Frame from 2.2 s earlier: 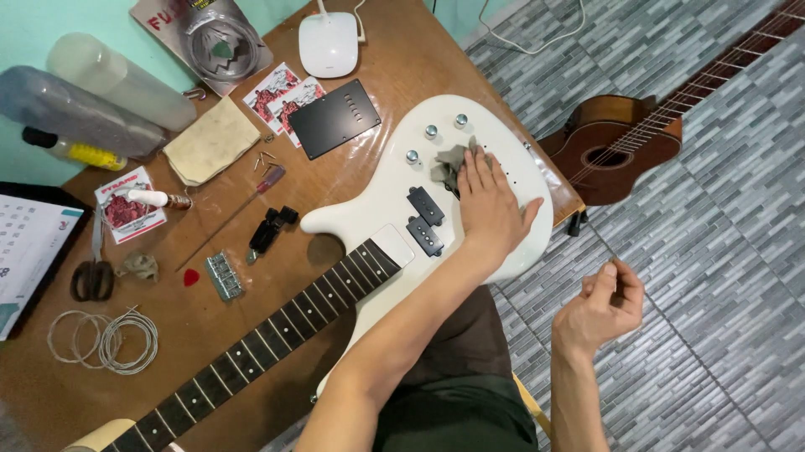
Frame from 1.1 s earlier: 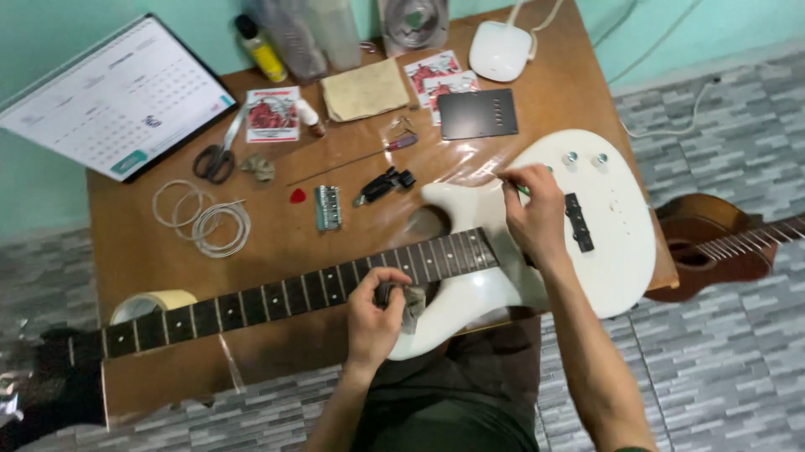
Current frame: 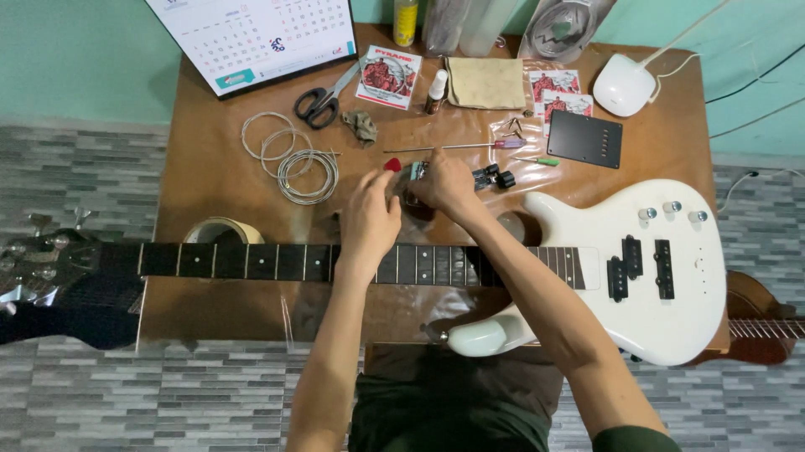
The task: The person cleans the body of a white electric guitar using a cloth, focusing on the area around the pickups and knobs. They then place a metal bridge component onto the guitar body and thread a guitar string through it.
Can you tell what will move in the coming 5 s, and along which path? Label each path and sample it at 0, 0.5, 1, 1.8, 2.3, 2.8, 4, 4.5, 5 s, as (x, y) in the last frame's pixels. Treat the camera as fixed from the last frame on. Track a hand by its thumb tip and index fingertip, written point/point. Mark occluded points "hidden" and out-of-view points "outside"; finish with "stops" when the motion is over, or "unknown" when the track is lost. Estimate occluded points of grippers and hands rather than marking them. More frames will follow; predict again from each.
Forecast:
grey cleaning cloth: (377, 231) (362, 224) stops
chrome guitar bridge: (416, 176) (494, 236) (674, 294) (748, 277) (709, 278) stops
left hand: (392, 198)/(389, 172) (490, 218)/(501, 225) (674, 279)/(662, 264) (723, 298)/(737, 268) (674, 258)/(698, 245) (675, 258)/(685, 253) (683, 260)/(697, 251) stops
right hand: (412, 186)/(436, 164) (533, 236)/(560, 181) (653, 316)/(681, 306) (741, 289)/(770, 279) (724, 285)/(731, 274) (722, 276)/(726, 266) (698, 291)/(723, 287) stops

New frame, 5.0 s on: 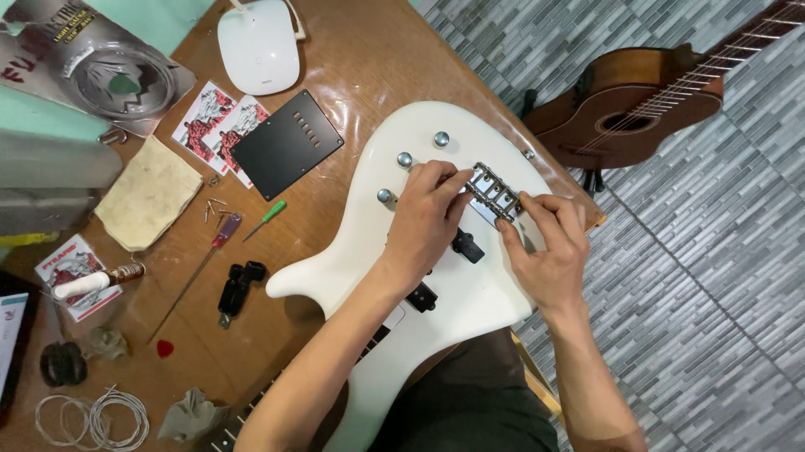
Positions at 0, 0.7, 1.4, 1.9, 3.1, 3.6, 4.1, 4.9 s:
chrome guitar bridge: (491, 193) (491, 194) (490, 195) (492, 194) (477, 203) stops
left hand: (466, 191)/(469, 170) (468, 194)/(468, 163) (473, 212)/(469, 169) (473, 211)/(470, 169) (355, 377)/(354, 361) outside outside outside
right hand: (503, 217)/(522, 191) (495, 223)/(526, 191) (495, 224)/(524, 191) (495, 224)/(524, 193) (554, 211)/(554, 198) (240, 213)/(239, 214) (203, 199)/(204, 194) (220, 244)/(204, 242)

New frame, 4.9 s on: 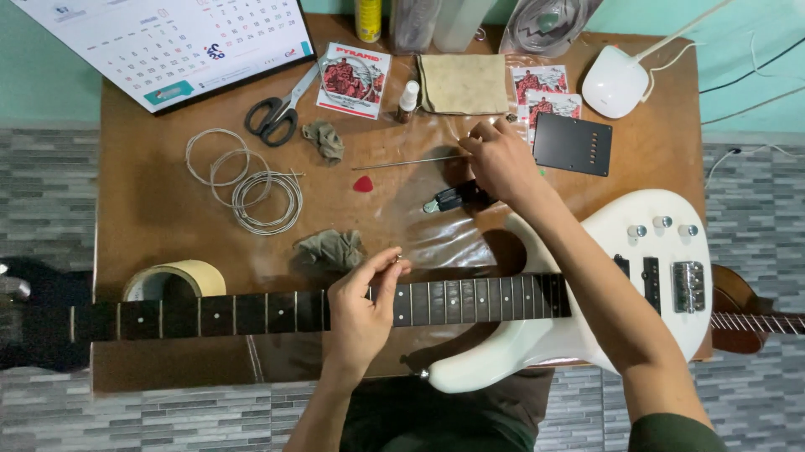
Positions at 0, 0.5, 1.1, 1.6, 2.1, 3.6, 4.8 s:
long screwdriver with purple handle: (434, 159) (544, 206) (601, 288) (601, 288) (603, 297) outside outside
small metal screw: (399, 257) (424, 261) (468, 273) (476, 260) (469, 269) (722, 281) (684, 271)
left hand: (396, 266)/(402, 253) (423, 265)/(423, 254) (467, 276)/(470, 265) (472, 276)/(476, 265) (465, 275)/(468, 260) (712, 277)/(719, 282) (678, 266)/(679, 272)
right hand: (470, 157)/(464, 145) (601, 207)/(596, 209) (674, 296)/(665, 297) (669, 305)/(664, 299) (677, 315)/(667, 304) outside outside

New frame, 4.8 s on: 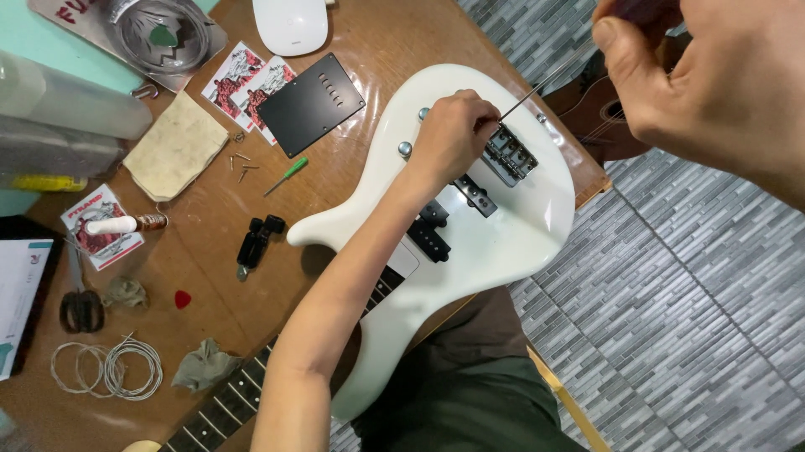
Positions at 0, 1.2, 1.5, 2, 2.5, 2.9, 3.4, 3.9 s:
left hand: (488, 122)/(496, 125) (521, 181)/(483, 120) stops
right hand: (607, 17)/(608, 14) outside/(634, 0) (607, 19)/outside (585, 52)/(639, 29) (593, 59)/(632, 39) (599, 41)/(665, 34) (610, 36)/(647, 12) (594, 48)/(636, 29)

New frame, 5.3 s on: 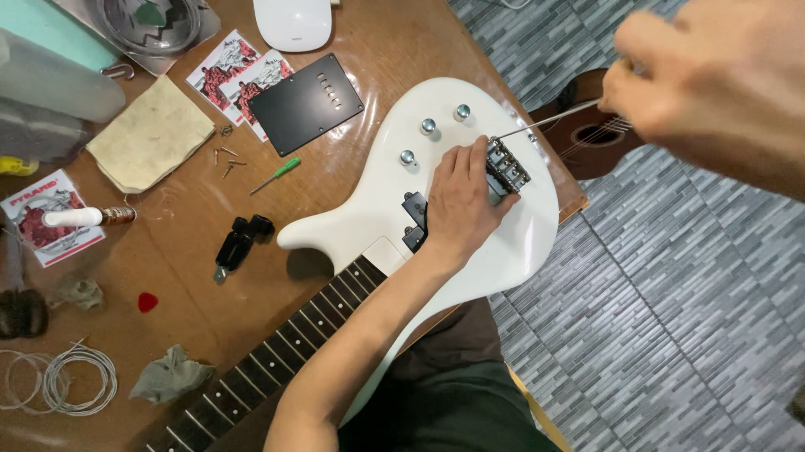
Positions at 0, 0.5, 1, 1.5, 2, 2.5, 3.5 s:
long screwdriver with purple handle: (584, 107) (585, 106) (587, 111) (584, 121) (589, 124) (578, 106) (585, 99)
right hand: (618, 65)/(671, 93) (641, 99)/(667, 103) (612, 91)/(659, 110) (615, 101)/(638, 132) (619, 107)/(633, 126) (650, 99)/(664, 104) (660, 89)/(669, 80)

